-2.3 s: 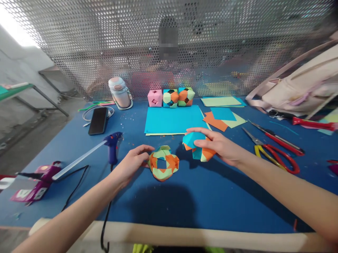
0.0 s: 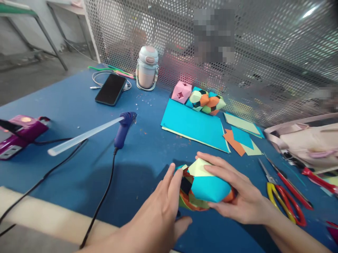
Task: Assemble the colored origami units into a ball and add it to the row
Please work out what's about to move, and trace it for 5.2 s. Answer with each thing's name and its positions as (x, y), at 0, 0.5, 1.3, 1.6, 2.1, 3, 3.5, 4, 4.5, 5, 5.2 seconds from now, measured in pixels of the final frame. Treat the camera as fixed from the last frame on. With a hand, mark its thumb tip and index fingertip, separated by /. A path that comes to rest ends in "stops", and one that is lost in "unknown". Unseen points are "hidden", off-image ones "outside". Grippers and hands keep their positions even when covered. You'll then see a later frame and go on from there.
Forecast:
blue, orange and green origami dome: (209, 183) (206, 183) (202, 185) (198, 184) (200, 182) (204, 180) (202, 183) (199, 181) (193, 181) stops
green and orange origami bowl: (191, 199) (192, 204) (194, 205) (192, 205) (196, 201) (200, 200) (199, 200) (194, 199) (190, 197) stops
left hand: (180, 216)/(183, 171) (184, 222)/(185, 175) (189, 209)/(186, 182) (189, 205)/(186, 183) (186, 206)/(183, 178) (185, 199)/(185, 203) (183, 197)/(186, 199) (181, 198)/(186, 195) (184, 202)/(188, 196) (181, 202)/(189, 192) (178, 202)/(188, 192)
right hand: (207, 198)/(203, 168) (205, 197)/(199, 168) (206, 199)/(194, 174) (203, 196)/(190, 173) (205, 194)/(189, 171) (208, 188)/(191, 169) (210, 188)/(192, 173) (206, 199)/(187, 181) (208, 196)/(187, 192) (210, 198)/(188, 194) (210, 198)/(189, 194)

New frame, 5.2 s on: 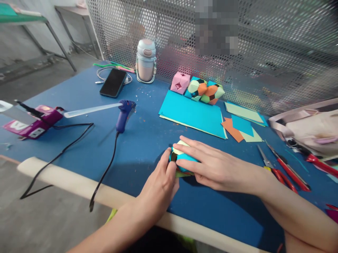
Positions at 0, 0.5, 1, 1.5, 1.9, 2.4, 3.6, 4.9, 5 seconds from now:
blue, orange and green origami dome: (183, 158) (183, 156) (182, 155) (182, 159) (197, 157) (194, 152) (186, 148) (190, 150) (191, 150)
green and orange origami bowl: (182, 173) (183, 171) (181, 169) (180, 172) (199, 170) (193, 166) (186, 164) (190, 168) (191, 168)
left hand: (171, 175)/(179, 166) (172, 173)/(182, 163) (172, 172)/(180, 158) (174, 175)/(174, 156) (198, 173)/(198, 140) (195, 160)/(199, 148) (190, 148)/(181, 154) (192, 154)/(197, 145) (191, 154)/(197, 146)
right hand: (197, 171)/(177, 166) (197, 169)/(180, 165) (196, 172)/(174, 163) (188, 189)/(171, 155) (220, 154)/(207, 135) (201, 166)/(197, 151) (189, 166)/(191, 157) (200, 159)/(200, 149) (201, 159)/(201, 150)

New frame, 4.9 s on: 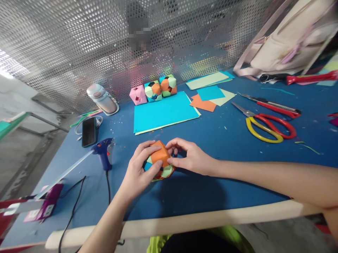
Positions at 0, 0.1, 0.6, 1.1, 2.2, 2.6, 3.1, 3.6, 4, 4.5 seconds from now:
blue, orange and green origami dome: (157, 157) (158, 158) (160, 157) (161, 157) (158, 162) (158, 164) (158, 168) stops
green and orange origami bowl: (164, 173) (164, 173) (167, 172) (169, 171) (169, 163) (170, 167) (169, 170) stops
left hand: (160, 160)/(161, 150) (160, 161)/(162, 150) (162, 162)/(164, 153) (165, 165)/(165, 157) (160, 170)/(156, 166) (160, 173)/(158, 163) (160, 178)/(164, 158) (159, 176)/(168, 160) (159, 178)/(163, 161) (159, 181)/(161, 163)
right hand: (168, 161)/(167, 151) (168, 160)/(167, 151) (172, 161)/(168, 151) (172, 164)/(169, 154) (166, 177)/(162, 155) (169, 157)/(162, 153) (167, 161)/(162, 155) (167, 165)/(161, 154) (165, 164)/(159, 152) (163, 163)/(166, 156)

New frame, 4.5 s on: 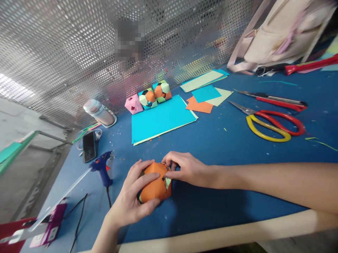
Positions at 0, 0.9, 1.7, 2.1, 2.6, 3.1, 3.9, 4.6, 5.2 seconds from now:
left hand: (157, 198)/(159, 178) (157, 201)/(157, 180) (154, 200)/(154, 178) (155, 200)/(154, 180) (157, 203)/(160, 179) (155, 201)/(156, 180) (154, 198)/(154, 180) (159, 192)/(157, 175) (157, 187)/(156, 173)
right hand: (162, 176)/(165, 168) (162, 176)/(165, 174) (164, 171)/(158, 169) (166, 170)/(160, 172) (164, 171)/(160, 172) (165, 167)/(160, 168) (165, 168)/(160, 168) (168, 170)/(160, 167) (169, 187)/(161, 172)

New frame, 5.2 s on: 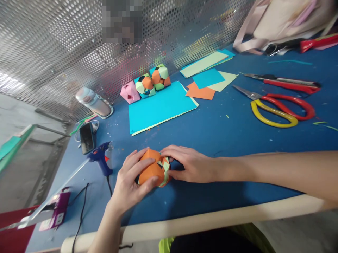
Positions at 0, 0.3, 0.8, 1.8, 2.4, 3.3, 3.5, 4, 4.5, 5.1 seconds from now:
blue, orange and green origami dome: (151, 168) (151, 168) (153, 168) (157, 170) (149, 171) (150, 175) stops
green and orange origami bowl: (165, 174) (165, 174) (165, 173) (168, 173) hidden hidden hidden (154, 188) stops
left hand: (156, 176)/(154, 162) (153, 172)/(153, 161) (158, 175)/(155, 161) (163, 177)/(160, 162) (124, 169)/(138, 157) (152, 201)/(147, 159) (143, 189)/(145, 162) (140, 170)/(142, 160) (140, 171)/(138, 164) (137, 160)/(146, 158)
right hand: (167, 175)/(159, 161) (166, 175)/(159, 160) (166, 174)/(159, 161) (164, 188)/(154, 153) (166, 185)/(153, 152) (169, 186)/(146, 151) (166, 186)/(144, 154) (163, 187)/(147, 153) (163, 187)/(145, 155) (163, 186)/(144, 155)

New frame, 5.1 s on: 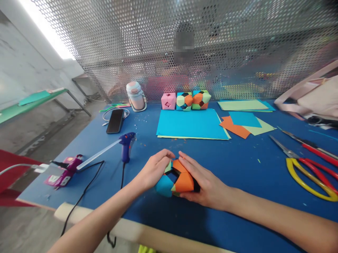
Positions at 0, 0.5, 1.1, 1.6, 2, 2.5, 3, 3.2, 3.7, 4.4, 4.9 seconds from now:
left hand: (168, 158)/(175, 160) (167, 159)/(171, 157) (167, 158)/(170, 158) (168, 157)/(171, 157) (169, 149)/(172, 155) (160, 156)/(164, 151) (168, 187)/(170, 178) (168, 187)/(169, 179) (167, 190)/(170, 163) (165, 181)/(161, 157) (163, 172)/(158, 159)
right hand: (181, 195)/(181, 158) (180, 193)/(180, 158) (180, 193)/(180, 158) (180, 195)/(178, 158) (179, 196)/(178, 158) (179, 193)/(178, 158) (181, 190)/(174, 164) (182, 189)/(174, 163) (178, 194)/(177, 161) (181, 189)/(179, 154) (179, 173)/(177, 154)

